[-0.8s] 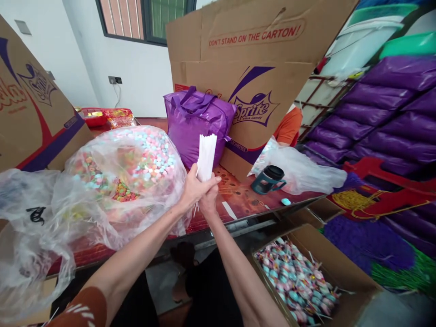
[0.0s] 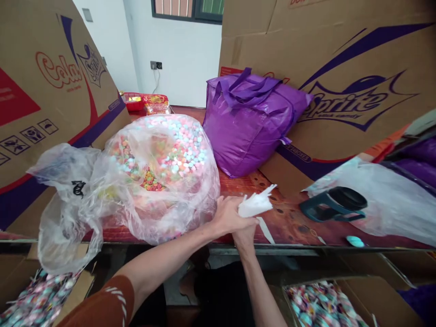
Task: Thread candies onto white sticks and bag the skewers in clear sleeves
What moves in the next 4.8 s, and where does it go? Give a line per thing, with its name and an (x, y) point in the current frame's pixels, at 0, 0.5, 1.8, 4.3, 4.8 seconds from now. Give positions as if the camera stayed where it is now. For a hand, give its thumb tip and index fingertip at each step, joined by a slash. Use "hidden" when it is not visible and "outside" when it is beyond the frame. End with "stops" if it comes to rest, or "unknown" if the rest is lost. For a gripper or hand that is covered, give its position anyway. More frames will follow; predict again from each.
bundle of white sticks: (252, 207) (246, 209) (168, 184) (197, 185) (197, 185)
left hand: (260, 223)/(254, 207) (257, 233)/(243, 209) (181, 175)/(178, 173) (173, 259)/(179, 263) (161, 244)/(170, 228)
right hand: (227, 206)/(226, 202) (222, 205)/(224, 199) (192, 193)/(179, 179) unknown

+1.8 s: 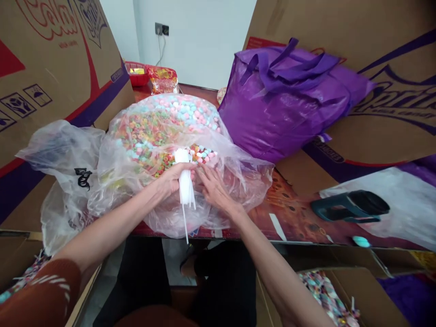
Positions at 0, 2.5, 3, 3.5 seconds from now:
bundle of white sticks: (185, 177) (213, 178) stops
left hand: (200, 167)/(196, 165) (194, 260)/(199, 264) (179, 243)/(189, 227) (180, 202)/(177, 209)

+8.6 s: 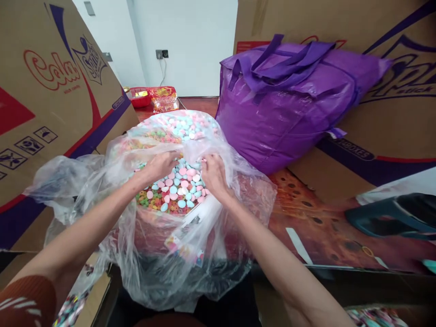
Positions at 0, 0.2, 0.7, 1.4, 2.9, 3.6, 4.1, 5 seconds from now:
single white stick: hidden hidden hidden hidden (184, 217) (176, 229) (174, 224) (172, 220)
white round candy: hidden hidden hidden hidden (175, 200) (174, 222) (172, 220) (169, 216)
left hand: (175, 163)/(180, 162) (182, 172)/(185, 173) (184, 194)/(190, 192) (191, 182)/(194, 185) (179, 202)/(178, 195) (173, 228)/(178, 217) (163, 196)/(170, 193) (163, 204)/(163, 202)
right hand: (201, 164)/(197, 162) (205, 171)/(200, 169) (204, 182)/(203, 188) (215, 211)/(208, 212) (189, 227)/(181, 217) (176, 229)/(173, 239) (176, 228)/(175, 239) (174, 224)/(172, 232)

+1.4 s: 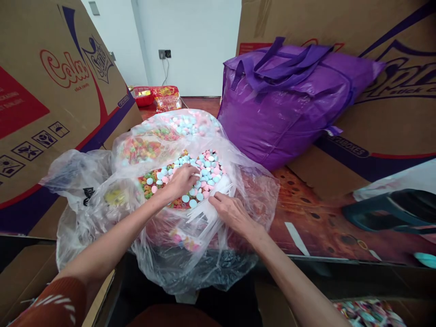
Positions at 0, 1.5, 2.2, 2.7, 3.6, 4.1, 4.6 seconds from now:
single white stick: hidden (189, 209) (182, 221) (180, 216) (178, 212) (191, 211) (193, 211)
white round candy: hidden (181, 193) (180, 215) (177, 212) (175, 209) (190, 205) (191, 204)
red gummy candy: hidden hidden hidden hidden (170, 200) (189, 200) (190, 199)
left hand: (195, 177)/(198, 180) (184, 195)/(183, 189) (178, 219)/(183, 210) (168, 190)/(175, 188) (170, 197)/(169, 195) (178, 194)/(182, 195) (177, 188)/(180, 188)
right hand: (218, 205)/(211, 206) (194, 218)/(186, 210) (182, 221)/(179, 230) (181, 220)/(180, 230) (180, 215)/(177, 223) (191, 212)/(190, 222) (192, 212)/(189, 218)

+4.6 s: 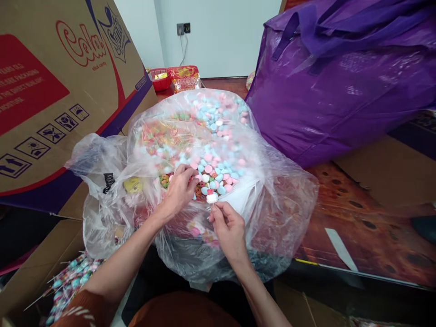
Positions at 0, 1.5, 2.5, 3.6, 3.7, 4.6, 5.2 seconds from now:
single white stick: (213, 205) (205, 207) (205, 208) (207, 214) (206, 213) (204, 209) (206, 209)
white round candy: (212, 198) (202, 199) (203, 203) (205, 207) (204, 207) (202, 203) (203, 203)
red gummy candy: (211, 193) (199, 193) (199, 198) (202, 202) (201, 202) (198, 198) (200, 198)
pale pink round candy: hidden (195, 184) (197, 193) (200, 198) (199, 198) (196, 193) (197, 194)
left hand: (197, 179)/(200, 179) (198, 185)/(199, 179) (182, 187)/(189, 180) (180, 179)/(186, 178) (181, 180)/(186, 176) (193, 184)/(192, 179) (192, 182)/(191, 182)
right hand: (213, 207)/(209, 213) (207, 211)/(200, 212) (205, 208)/(205, 220) (207, 213)/(207, 224) (207, 213)/(206, 224) (206, 210)/(203, 220) (207, 211)/(203, 217)

